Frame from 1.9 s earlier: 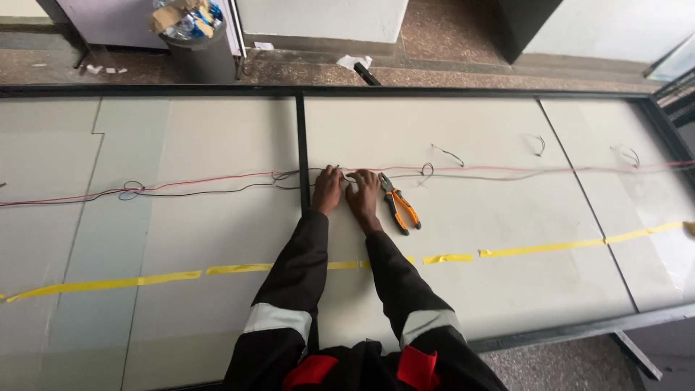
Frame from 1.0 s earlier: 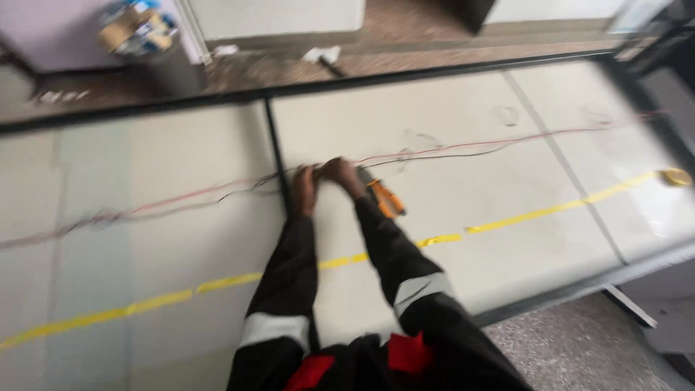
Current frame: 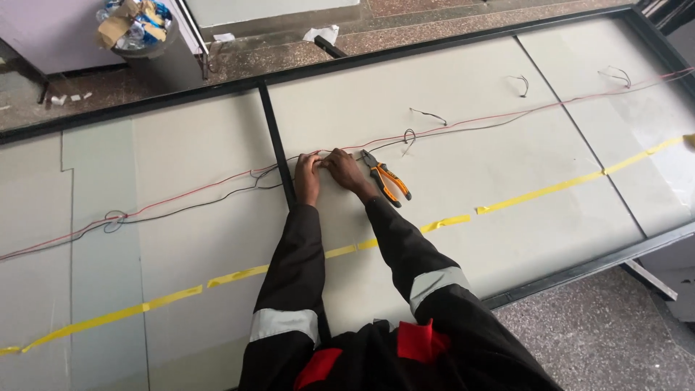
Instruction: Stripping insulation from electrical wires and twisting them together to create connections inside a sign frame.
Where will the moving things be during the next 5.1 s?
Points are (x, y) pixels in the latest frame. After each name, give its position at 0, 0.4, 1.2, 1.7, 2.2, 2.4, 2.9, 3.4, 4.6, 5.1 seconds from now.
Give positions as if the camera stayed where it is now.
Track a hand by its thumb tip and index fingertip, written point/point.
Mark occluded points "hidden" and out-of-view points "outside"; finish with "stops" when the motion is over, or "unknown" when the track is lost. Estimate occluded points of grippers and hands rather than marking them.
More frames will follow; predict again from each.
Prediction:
orange and black pliers: (383, 177) (383, 177) (383, 177) (383, 177) (383, 177) (383, 177) (383, 177) (383, 177) (443, 211) (510, 183)
long red wire: (323, 152) (321, 151) (322, 146) (319, 146) (320, 146) (320, 146) (321, 148) (327, 149) (402, 142) (402, 142)
long black wire: (323, 160) (322, 159) (323, 155) (320, 155) (322, 157) (321, 154) (322, 156) (327, 154) (387, 154) (411, 145)
left hand: (319, 157)/(320, 156) (318, 157)/(318, 158) (319, 153)/(319, 153) (319, 150)/(317, 153) (319, 152)/(318, 154) (318, 152)/(317, 155) (323, 156)/(321, 155) (330, 166)/(318, 150) (386, 139)/(397, 144) (409, 141)/(420, 139)
right hand: (322, 160)/(322, 161) (328, 161)/(323, 152) (329, 150)/(330, 152) (324, 154)/(323, 155) (327, 165)/(325, 147) (321, 160)/(321, 150) (326, 153)/(325, 154) (328, 160)/(327, 156) (414, 201)/(425, 217) (486, 191)/(476, 190)

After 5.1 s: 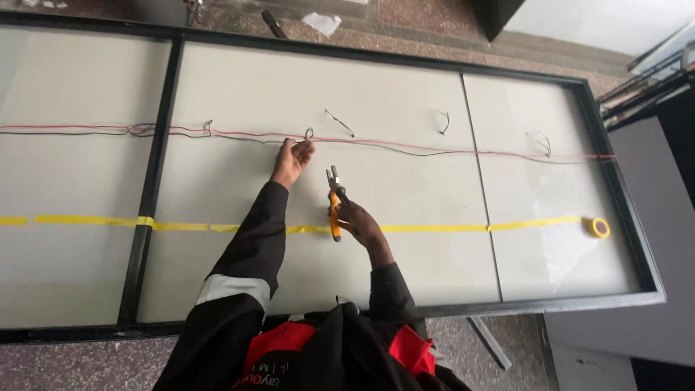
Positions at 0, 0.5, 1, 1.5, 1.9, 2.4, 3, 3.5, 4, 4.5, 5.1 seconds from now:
orange and black pliers: (337, 200) (320, 173) (323, 182) (293, 180) (299, 177) (303, 169) (303, 149) (315, 158) (320, 165) (316, 177) (307, 173)
long black wire: (299, 143) (294, 143) (287, 143) (274, 144) (280, 142) (278, 145) (267, 144) (274, 155) (270, 147) (271, 136) (271, 136)
left hand: (296, 138)/(308, 140) (289, 136)/(299, 142) (289, 136)/(291, 138) (288, 139)/(291, 144) (293, 139)/(297, 145) (300, 144)/(303, 149) (265, 146)/(280, 145) (275, 156)/(281, 159) (279, 143)/(283, 150) (280, 126)/(294, 141) (281, 137)/(293, 144)
right hand: (333, 205)/(334, 202) (319, 173)/(315, 172) (323, 180)/(315, 187) (290, 179)/(291, 181) (298, 168)/(298, 177) (304, 167)/(304, 178) (314, 161)/(320, 155) (317, 159)/(325, 159) (324, 168)/(334, 173) (311, 182)/(316, 192) (303, 174)/(305, 188)

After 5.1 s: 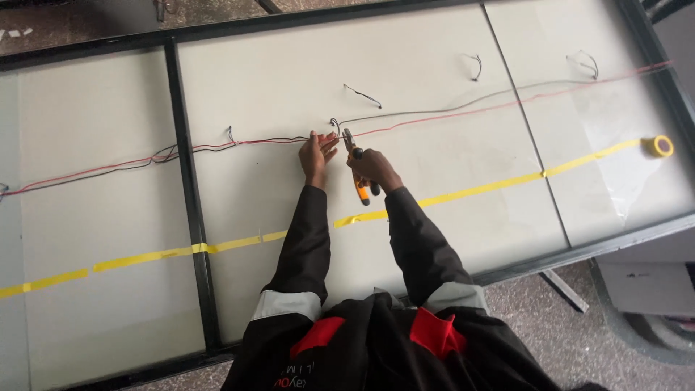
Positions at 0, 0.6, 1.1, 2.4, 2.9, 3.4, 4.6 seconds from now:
orange and black pliers: (357, 165) (348, 152) (346, 142) (340, 135) (335, 135) (396, 160) (422, 156)
long red wire: (328, 138) (323, 135) (323, 136) (324, 135) (304, 135) (327, 132) (339, 124)
long black wire: (324, 133) (324, 133) (324, 133) (324, 133) (324, 133) (324, 133) (345, 131)
left hand: (313, 130)/(327, 134) (321, 128)/(329, 130) (298, 133)/(318, 132) (306, 133)/(307, 141) (295, 132)/(297, 137) (322, 123)/(328, 129) (336, 131)/(334, 131)
right hand: (349, 166)/(354, 181) (338, 157)/(352, 154) (350, 154)/(356, 146) (342, 134)/(349, 135) (337, 141)/(346, 143) (393, 160)/(406, 156) (350, 128)/(349, 126)

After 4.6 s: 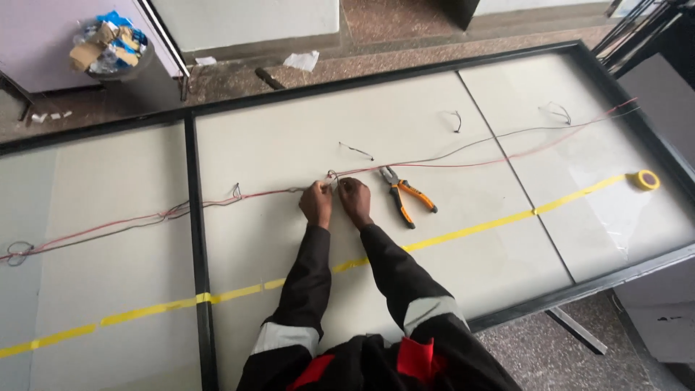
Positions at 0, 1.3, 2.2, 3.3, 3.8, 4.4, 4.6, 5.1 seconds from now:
long red wire: (328, 179) (321, 176) (317, 180) (321, 197) stops
long black wire: (328, 184) (319, 184) (318, 189) (319, 216) (316, 211) (320, 207) stops
left hand: (327, 185)/(326, 186) (328, 176)/(320, 176) (323, 182)/(315, 177) (327, 213)/(326, 205) (326, 204)/(325, 202) (329, 202)/(328, 201) stops
right hand: (339, 182)/(339, 181) (331, 179)/(332, 179) (328, 200)/(327, 202) (337, 214)/(338, 213) (333, 204)/(334, 203) (330, 196)/(332, 196) (329, 195)/(333, 195) (333, 190)/(334, 194)

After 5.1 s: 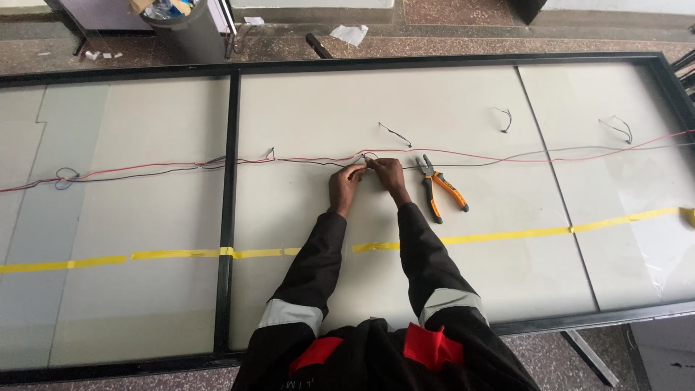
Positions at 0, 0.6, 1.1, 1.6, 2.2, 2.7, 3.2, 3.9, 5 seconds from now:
right hand: (368, 158)/(368, 162) (366, 174)/(371, 172) (370, 158)/(373, 162) (375, 159)/(375, 161) (373, 159)/(374, 161) (378, 157)/(377, 157) (376, 168)/(377, 170) (372, 160)/(373, 162) (363, 169)/(369, 168)

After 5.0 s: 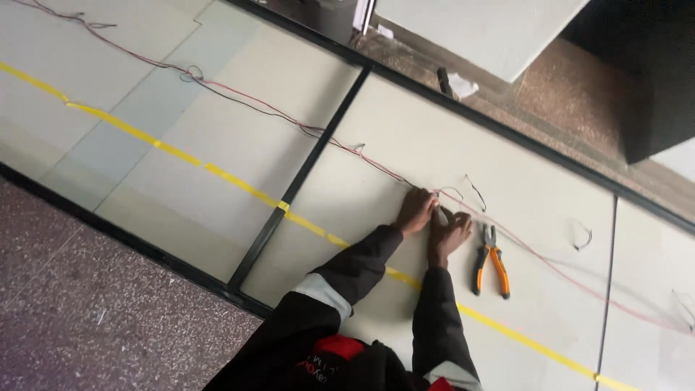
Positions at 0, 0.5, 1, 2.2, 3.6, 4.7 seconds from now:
right hand: (435, 208)/(441, 210) (449, 207)/(449, 208) (452, 201)/(449, 206) (446, 205)/(448, 204) (447, 213)/(444, 209) (448, 207)/(448, 206)

